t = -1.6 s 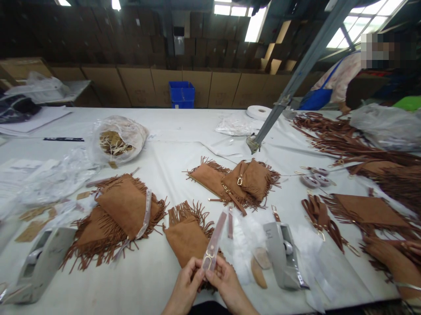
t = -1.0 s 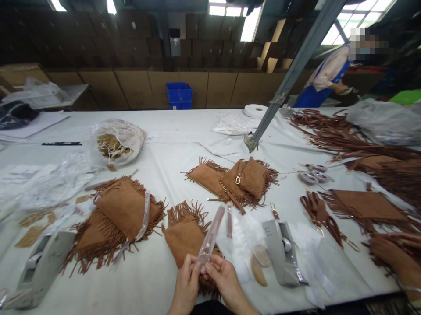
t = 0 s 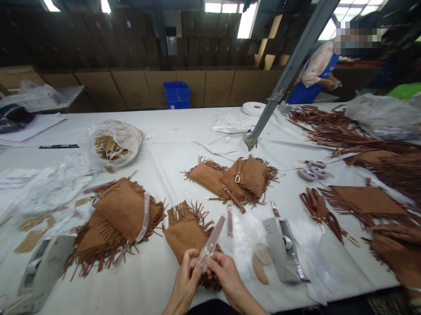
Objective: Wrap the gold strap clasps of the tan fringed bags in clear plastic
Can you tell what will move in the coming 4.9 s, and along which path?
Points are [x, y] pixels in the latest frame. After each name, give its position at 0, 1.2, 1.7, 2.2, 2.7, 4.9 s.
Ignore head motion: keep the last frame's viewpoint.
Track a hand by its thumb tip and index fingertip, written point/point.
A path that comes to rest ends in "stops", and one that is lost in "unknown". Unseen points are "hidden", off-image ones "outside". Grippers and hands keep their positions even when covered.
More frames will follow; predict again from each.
plastic-sleeved strap with gold clasp: [211, 244] [213, 246] [213, 251] [214, 245] [215, 241] [220, 259]
left hand: [202, 260]/[200, 259] [203, 262]/[199, 260] [198, 260]/[198, 266] [200, 268]/[203, 271] [202, 265]/[202, 274] [212, 276]/[211, 284]
right hand: [205, 258]/[205, 264] [205, 258]/[205, 264] [203, 261]/[203, 266] [204, 261]/[205, 264] [205, 260]/[206, 266] [254, 282]/[260, 300]

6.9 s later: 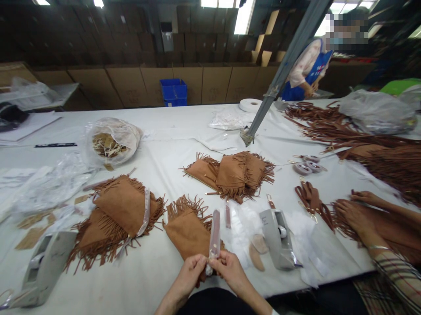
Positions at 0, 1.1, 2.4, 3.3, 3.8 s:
left hand: [208, 255]/[207, 268] [204, 251]/[204, 260] [203, 249]/[193, 236] [209, 266]/[206, 271] [206, 275]/[204, 273]
right hand: [209, 259]/[212, 263] [225, 243]/[224, 244] [204, 250]/[204, 240] [206, 243]/[207, 239] [225, 225]/[224, 224]

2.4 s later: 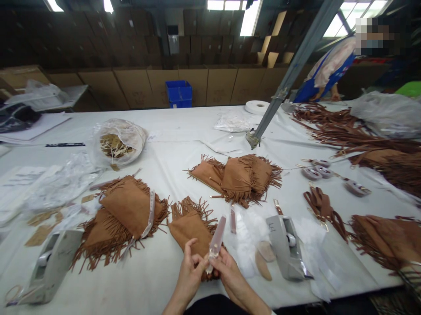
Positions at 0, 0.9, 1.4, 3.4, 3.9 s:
tan fringed bag: [193, 235] [193, 236] [195, 241] [194, 241] [198, 242]
plastic-sleeved strap with gold clasp: [216, 242] [221, 239] [224, 248] [221, 254] [235, 251]
left hand: [208, 255]/[197, 241] [214, 274]/[211, 279] [211, 283]/[209, 281] [200, 279]/[204, 269] [209, 280]/[212, 280]
right hand: [210, 257]/[209, 246] [212, 250]/[213, 245] [231, 231]/[230, 230] [200, 288]/[189, 276] [204, 284]/[198, 281]

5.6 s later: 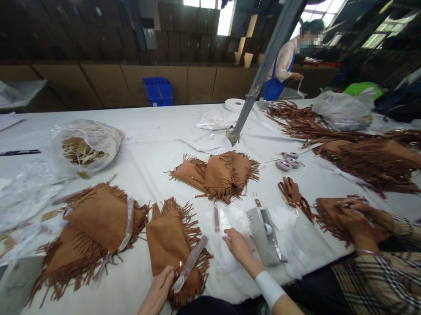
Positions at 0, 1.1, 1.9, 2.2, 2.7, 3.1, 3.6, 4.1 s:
small clear plastic wrap: [227, 241] hidden [193, 243] [192, 243] [198, 237] [189, 245] [195, 249] [195, 248]
left hand: [175, 268]/[178, 277] [193, 265]/[194, 276] [191, 260]/[192, 265] [192, 264]/[188, 250] [190, 265]/[193, 268] [191, 267]/[190, 275] [190, 264]/[192, 265] [191, 264]/[187, 263]

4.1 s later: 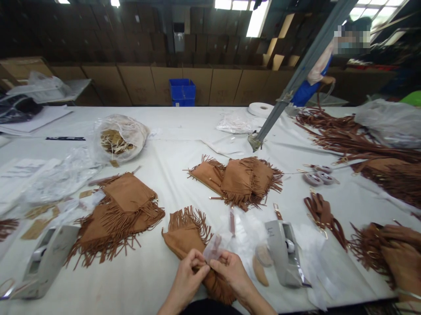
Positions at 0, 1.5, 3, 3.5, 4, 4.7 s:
small clear plastic wrap: [212, 249] [213, 256] [217, 260] [216, 256] [217, 259] [214, 268]
left hand: [207, 265]/[204, 263] [213, 265]/[210, 268] [211, 274]/[219, 278] [206, 273]/[214, 280] [211, 269]/[211, 272] [206, 279]/[206, 286]
right hand: [211, 261]/[206, 252] [209, 259]/[210, 270] [216, 255]/[214, 258] [210, 255]/[211, 261] [212, 256]/[212, 260] [293, 257]/[286, 259]

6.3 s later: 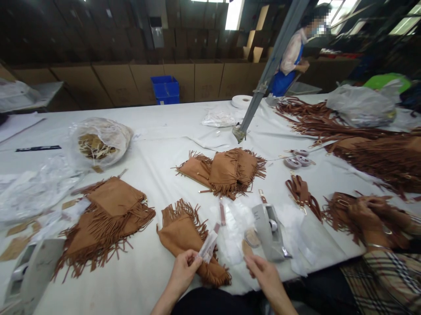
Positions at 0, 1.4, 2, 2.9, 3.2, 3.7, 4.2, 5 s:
tan fringed bag: [186, 242] [181, 237] [181, 237] [181, 237] [178, 236] [176, 234] [176, 234] [176, 237]
plastic-sleeved strap with gold clasp: [213, 240] hidden hidden [205, 243] [207, 234] stops
small clear plastic wrap: [208, 245] [204, 245] [201, 245] [195, 236] [196, 237] [195, 237] [198, 240] [184, 243]
left hand: [203, 255]/[203, 260] [196, 250]/[193, 263] [195, 251]/[192, 264] [191, 248]/[193, 259] [190, 250]/[194, 258] [189, 250]/[191, 260] [191, 248]/[190, 254] [181, 255]/[184, 253]
right hand: [247, 258]/[245, 264] [196, 252]/[202, 261] [197, 256]/[198, 260] [207, 241]/[207, 234] [191, 250]/[193, 241] [191, 248]/[192, 238] [192, 244]/[193, 243] [214, 225]/[215, 226]

